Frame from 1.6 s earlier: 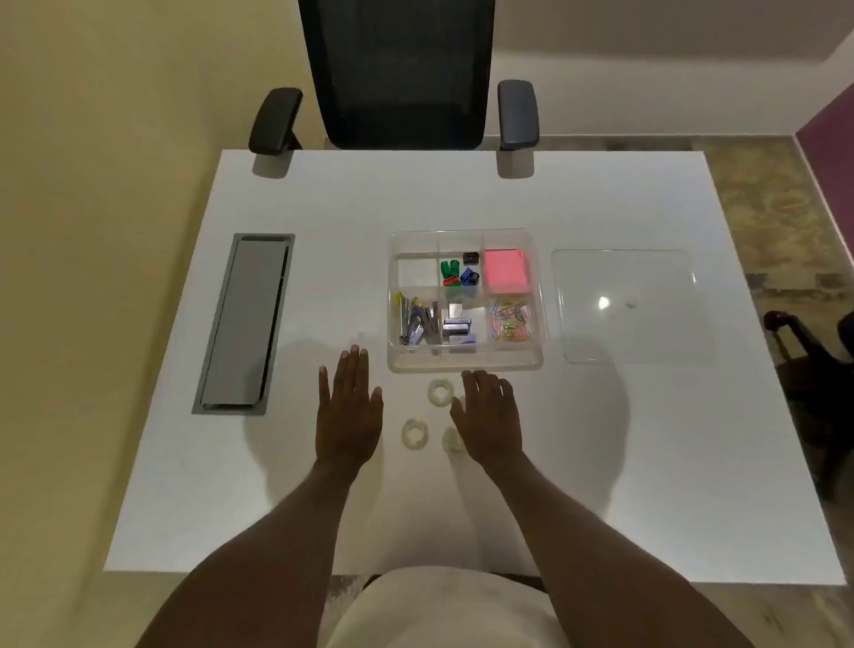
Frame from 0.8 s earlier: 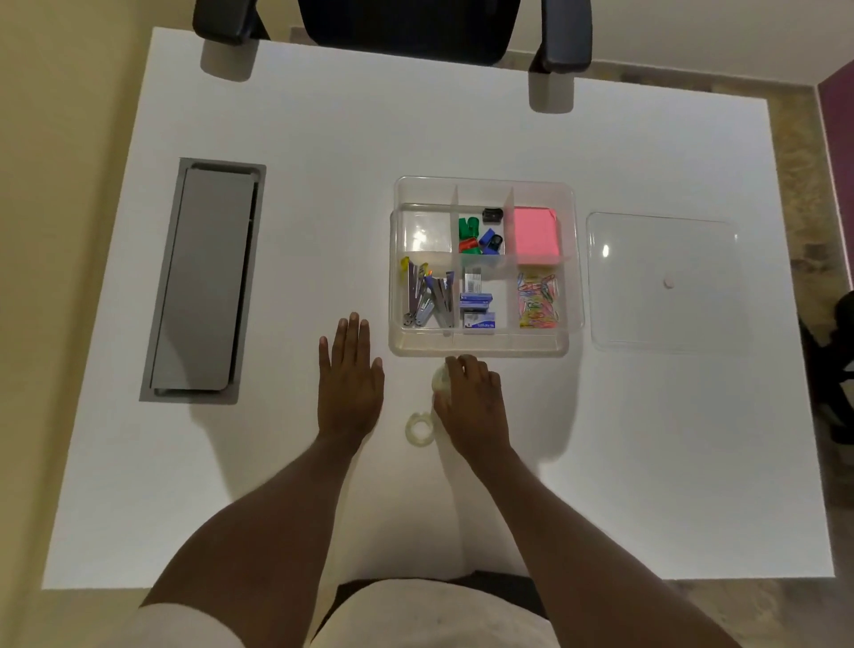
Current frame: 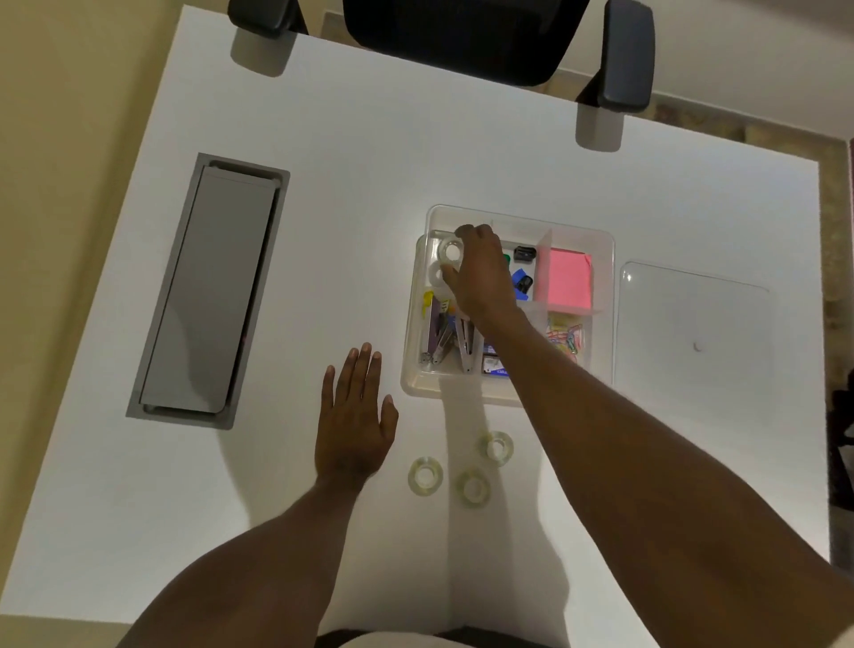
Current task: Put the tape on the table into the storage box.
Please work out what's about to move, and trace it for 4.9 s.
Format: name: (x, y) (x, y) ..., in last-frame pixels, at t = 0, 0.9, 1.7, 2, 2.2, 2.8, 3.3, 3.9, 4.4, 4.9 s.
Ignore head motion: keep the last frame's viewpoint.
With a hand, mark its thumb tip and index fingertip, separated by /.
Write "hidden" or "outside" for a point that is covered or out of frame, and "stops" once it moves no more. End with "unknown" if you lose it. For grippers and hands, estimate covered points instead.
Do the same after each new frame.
clear tape roll: (424, 476) (424, 476) (424, 473) (430, 449) (445, 399) (448, 261) (441, 268) stops
clear tape roll: (495, 448) (495, 448) (495, 448) (495, 448) (495, 448) (495, 448) (495, 448) (495, 447) (495, 447) (494, 423)
right hand: (450, 266)/(459, 239) (453, 298)/(460, 284) (415, 497)/(435, 455) (421, 474)/(440, 435) (432, 423)/(455, 386) (441, 271)/(463, 251) (433, 272)/(457, 247) (447, 351)/(453, 348) (478, 456)/(513, 433) (475, 427)/(508, 405)

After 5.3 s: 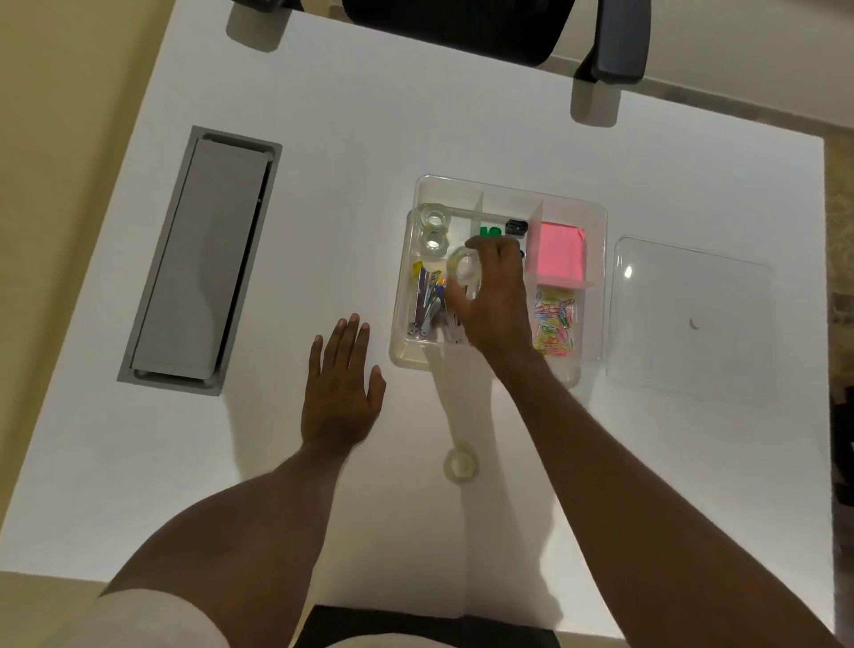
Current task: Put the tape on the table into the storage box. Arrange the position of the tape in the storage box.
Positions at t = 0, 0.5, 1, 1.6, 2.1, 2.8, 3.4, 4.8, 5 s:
clear tape roll: (464, 266) (456, 222) stops
clear tape roll: (462, 465) (462, 465) (462, 465) (460, 465) (458, 464) (465, 304) (451, 237) stops
left hand: (372, 367)/(359, 325) (372, 366)/(359, 325) (373, 365)/(360, 324) (374, 366)/(359, 325) (371, 368)/(358, 325) (371, 366)/(358, 325) (374, 366)/(360, 325) (423, 248)/(418, 224) (432, 235)/(426, 217)
right hand: (453, 280)/(469, 247) (466, 234)/(464, 206) (461, 242)/(460, 228) (439, 408)/(450, 401) (447, 486)/(466, 450) (454, 318)/(470, 284) (443, 241)/(466, 219) (473, 249)/(474, 220) (468, 240)/(470, 224)

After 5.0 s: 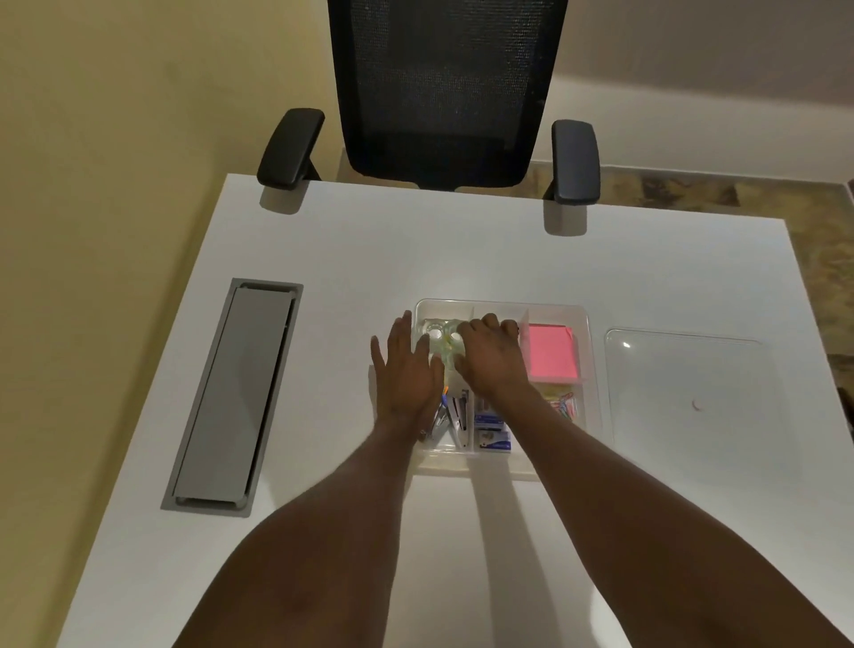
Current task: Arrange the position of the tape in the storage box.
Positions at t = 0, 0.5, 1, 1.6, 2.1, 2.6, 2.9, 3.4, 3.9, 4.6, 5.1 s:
clear tape roll: (435, 331) (442, 326) (451, 330) stops
clear tape roll: (435, 351) hidden hidden hidden (437, 353) (439, 353) (437, 354) (436, 357) (439, 356) (446, 354) (452, 354)
left hand: (431, 353)/(425, 335) (433, 344)/(431, 329) (434, 344)/(436, 333) (428, 348)/(429, 337) (437, 359)/(436, 356) (439, 358)/(439, 355) (437, 360)/(436, 359) (438, 358)/(429, 351) (432, 352)/(429, 357) (452, 371)/(445, 361) (448, 366)/(443, 357)
right hand: (463, 353)/(464, 337) (459, 349)/(459, 340) (460, 354)/(461, 335) (479, 363)/(468, 345) (453, 377)/(459, 366) (452, 369)/(458, 369) (453, 367)/(463, 371) (456, 370)/(460, 368) (457, 372)/(460, 363) stops

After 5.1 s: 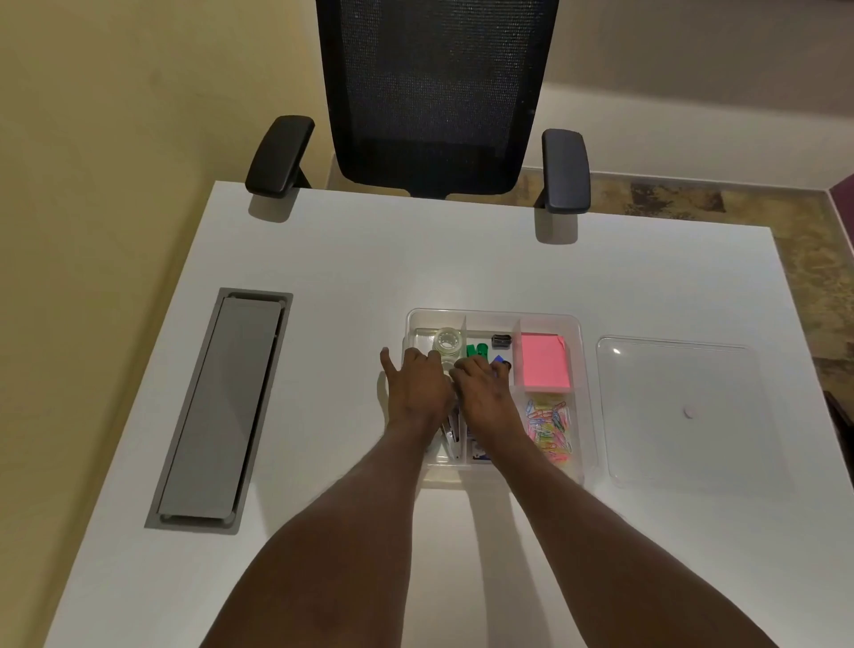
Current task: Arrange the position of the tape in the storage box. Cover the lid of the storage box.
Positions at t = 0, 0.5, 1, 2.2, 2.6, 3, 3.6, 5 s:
clear tape roll: (444, 365) hidden hidden (462, 381) stops
clear plastic lid: (689, 412) (689, 412) (689, 412) (689, 412) (689, 412) (689, 412) (686, 415) (609, 307)
left hand: (440, 377)/(435, 367) (441, 366)/(433, 339) (439, 365)/(433, 331) (444, 447)/(440, 402) (559, 479)/(555, 430) (651, 459)/(639, 417) (626, 416)/(604, 399) (459, 320)/(451, 304)
right hand: (455, 386)/(450, 373) (455, 394)/(451, 377) (458, 394)/(451, 381) (585, 485)/(589, 467) (706, 524)/(698, 501) (765, 480)/(770, 464) (765, 421)/(784, 420) (807, 336)/(779, 317)

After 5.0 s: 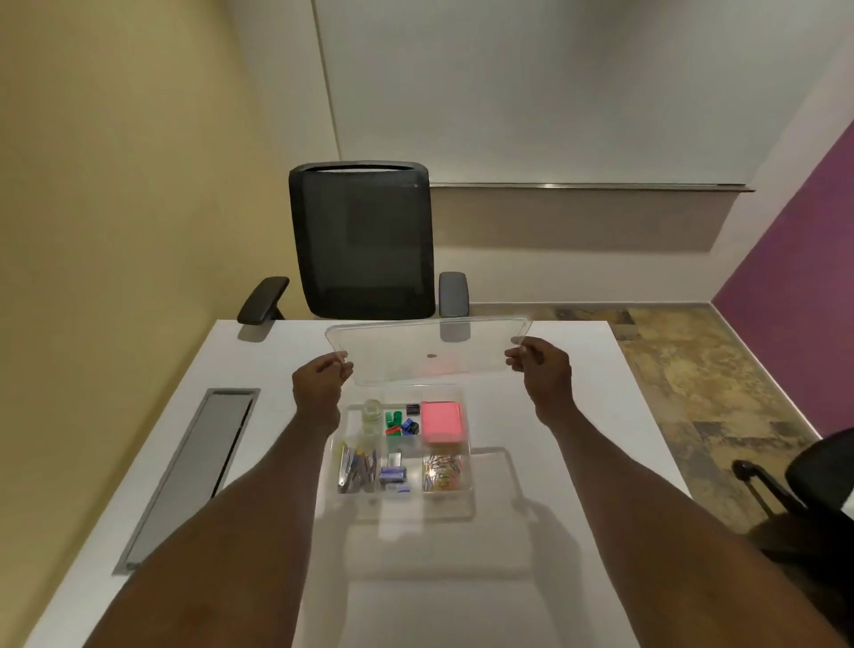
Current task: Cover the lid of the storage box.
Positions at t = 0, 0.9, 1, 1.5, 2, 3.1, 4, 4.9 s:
clear plastic lid: (431, 353) (404, 434) (403, 436) (400, 433) (403, 451) (405, 475) (403, 466) (401, 469)
left hand: (340, 363)/(340, 359) (331, 443)/(325, 441) (332, 443)/(327, 441) (332, 435)/(328, 433) (332, 456)/(329, 453) (337, 410)/(339, 423) (333, 432)/(333, 451) (326, 490)/(327, 509)
right hand: (526, 352)/(516, 346) (474, 433)/(477, 435) (471, 434)/(473, 437) (463, 430)/(467, 432) (468, 447)/(471, 449) (462, 394)/(463, 411) (465, 425)/(467, 450) (479, 479)/(476, 501)

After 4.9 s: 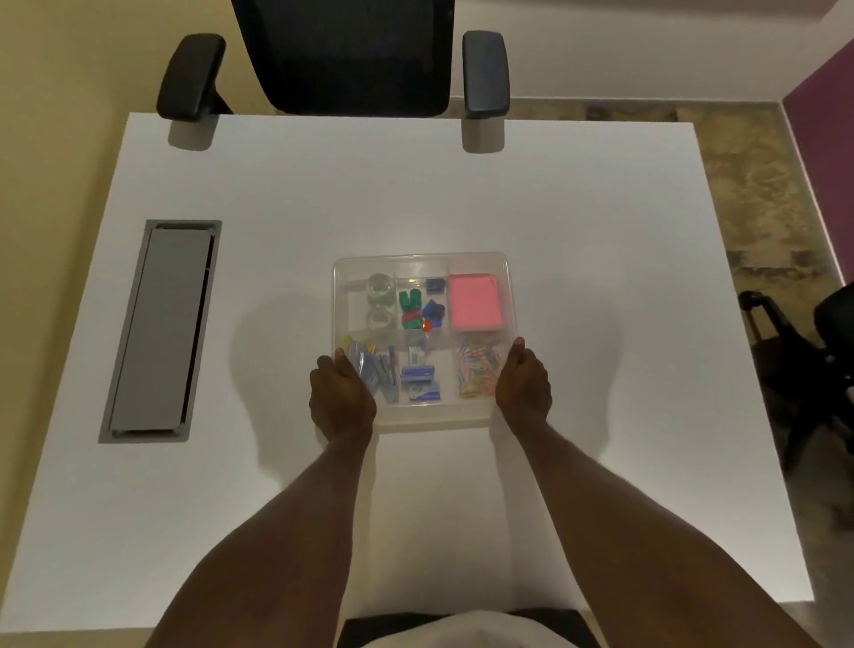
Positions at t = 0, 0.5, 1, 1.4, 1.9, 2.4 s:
clear plastic lid: (426, 327) (427, 328) (427, 328) (427, 328) (424, 318) (414, 256)
clear compartment storage box: (426, 338) (426, 338) (426, 338) (426, 338) (424, 332) (414, 263)
left hand: (335, 354)/(338, 372) (334, 352)/(341, 373) (339, 361)/(323, 358) (435, 396)/(416, 347) (430, 393)/(422, 345) (413, 321)/(410, 277)
right hand: (524, 340)/(513, 360) (525, 342)/(511, 367) (522, 344)/(528, 351) (430, 407)/(445, 356) (445, 399)/(442, 361) (427, 325)/(428, 290)

